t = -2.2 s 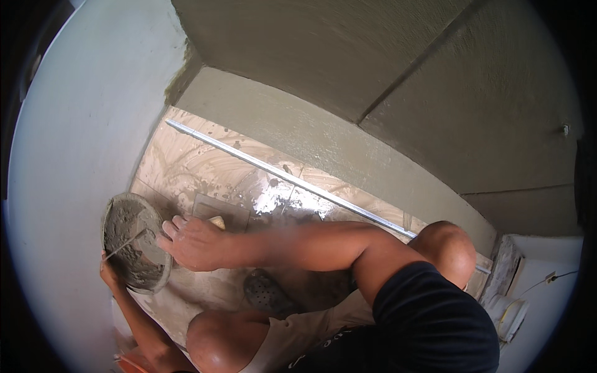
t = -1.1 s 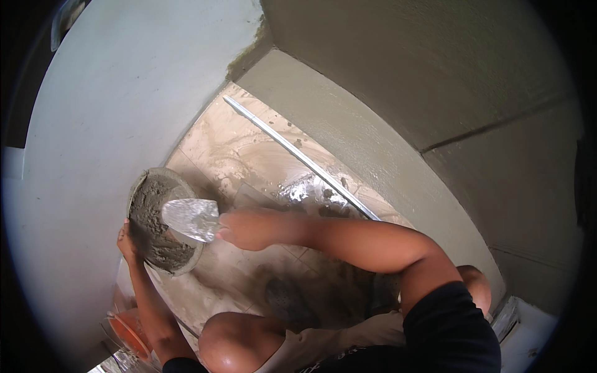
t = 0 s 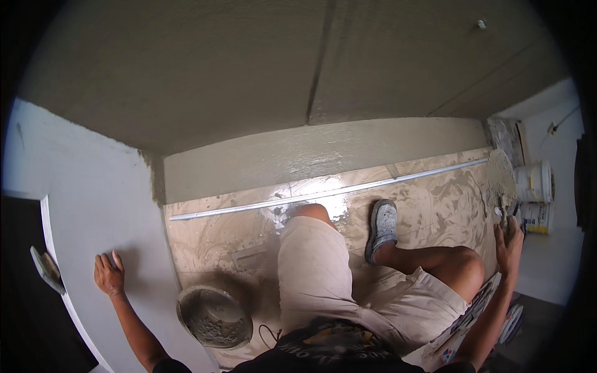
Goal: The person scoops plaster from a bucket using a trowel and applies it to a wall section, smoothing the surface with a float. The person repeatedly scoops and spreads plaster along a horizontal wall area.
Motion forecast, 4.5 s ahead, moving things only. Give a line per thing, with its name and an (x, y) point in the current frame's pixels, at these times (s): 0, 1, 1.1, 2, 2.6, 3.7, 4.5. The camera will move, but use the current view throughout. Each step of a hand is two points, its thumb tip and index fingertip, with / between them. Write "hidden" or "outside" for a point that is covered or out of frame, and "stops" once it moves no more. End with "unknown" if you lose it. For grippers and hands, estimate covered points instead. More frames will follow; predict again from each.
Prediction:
wooden-handled trowel: (504, 194) (418, 196) (420, 196) (418, 193) (420, 189) (429, 192) (457, 224)
left hand: (109, 251)/(105, 261) (308, 248)/(277, 220) (314, 252)/(282, 221) (330, 243)/(306, 208) (327, 236)/(309, 206) (300, 219)/(288, 190) (333, 264)/(342, 238)
right hand: (496, 227)/(505, 218) (419, 197)/(412, 198) (420, 196)/(413, 196) (419, 192)/(412, 192) (419, 189)/(413, 190) (422, 192)/(417, 190) (453, 234)/(447, 225)

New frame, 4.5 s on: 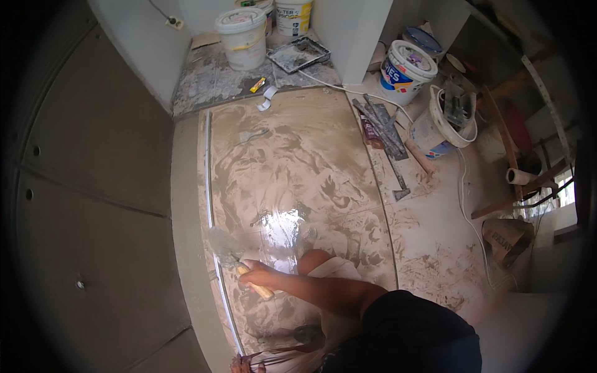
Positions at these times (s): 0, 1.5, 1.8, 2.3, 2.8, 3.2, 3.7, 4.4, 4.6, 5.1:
wooden-handled trowel: (234, 261) (438, 336) (381, 354) (429, 353) (457, 353) (471, 347) (491, 347) (525, 312) (531, 297) (541, 289)
left hand: (260, 365)/(245, 356) (299, 111)/(298, 117) (370, 106)/(368, 110) (439, 189)/(431, 187) (483, 196)/(479, 195) (497, 198)/(493, 197) (541, 248)/(536, 245) (513, 247)/(508, 250) (503, 242)/(497, 245) (520, 215)/(516, 215)
right hand: (239, 280)/(236, 271) (432, 332)/(422, 331) (379, 348)/(370, 343) (427, 351)/(421, 350) (458, 351)/(448, 353) (473, 346)/(468, 347) (492, 347)/(487, 352) (531, 313)/(530, 318) (539, 298)/(539, 301) (545, 289)/(544, 293)

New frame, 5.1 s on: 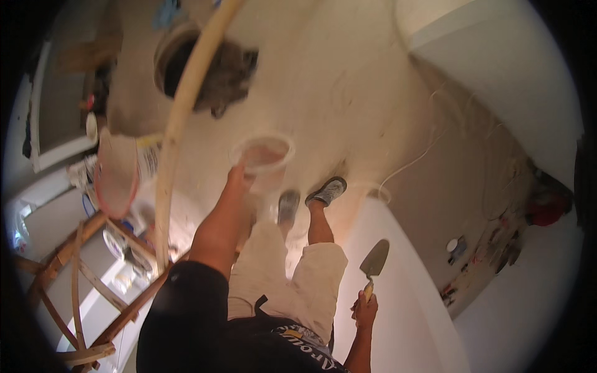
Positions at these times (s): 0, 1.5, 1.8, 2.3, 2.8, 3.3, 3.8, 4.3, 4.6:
wooden-handled trowel: (372, 269) outside (494, 18) (532, 92) hidden hidden hidden hidden hidden
cement-dusted bucket with red interior: (264, 160) outside outside hidden hidden hidden hidden hidden hidden
left hand: (239, 168)/(241, 167) outside outside unknown
right hand: (362, 290)/(361, 297) (462, 7)/(463, 12) (492, 44)/(497, 50) (532, 108)/(530, 112) unknown

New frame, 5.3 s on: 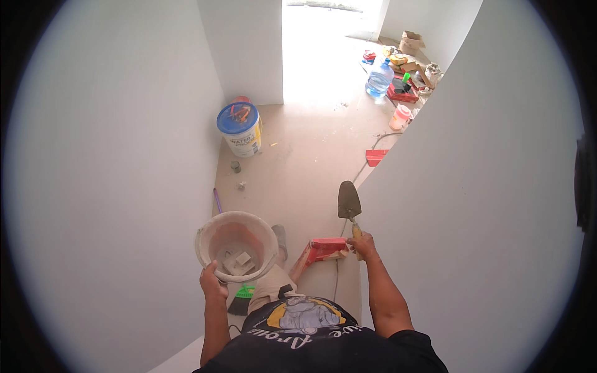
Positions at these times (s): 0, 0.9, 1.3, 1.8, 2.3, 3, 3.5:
wooden-handled trowel: (352, 214) (354, 170) (359, 112) (369, 84) (340, 15) (335, 5) outside
cement-dusted bucket with red interior: (237, 246) (278, 105) (298, 73) (322, 33) (320, 15) (324, 5) outside
left hand: (214, 261)/(214, 258) (261, 102)/(260, 105) (284, 72)/(282, 74) (310, 30)/(308, 33) (308, 14)/(308, 16) (324, 10)/(322, 9) (324, 8)/(323, 8)
right hand: (346, 239)/(351, 239) (341, 181)/(346, 184) (353, 123)/(357, 124) (362, 89)/(364, 91) (339, 16)/(336, 19) (331, 5)/(331, 7) outside

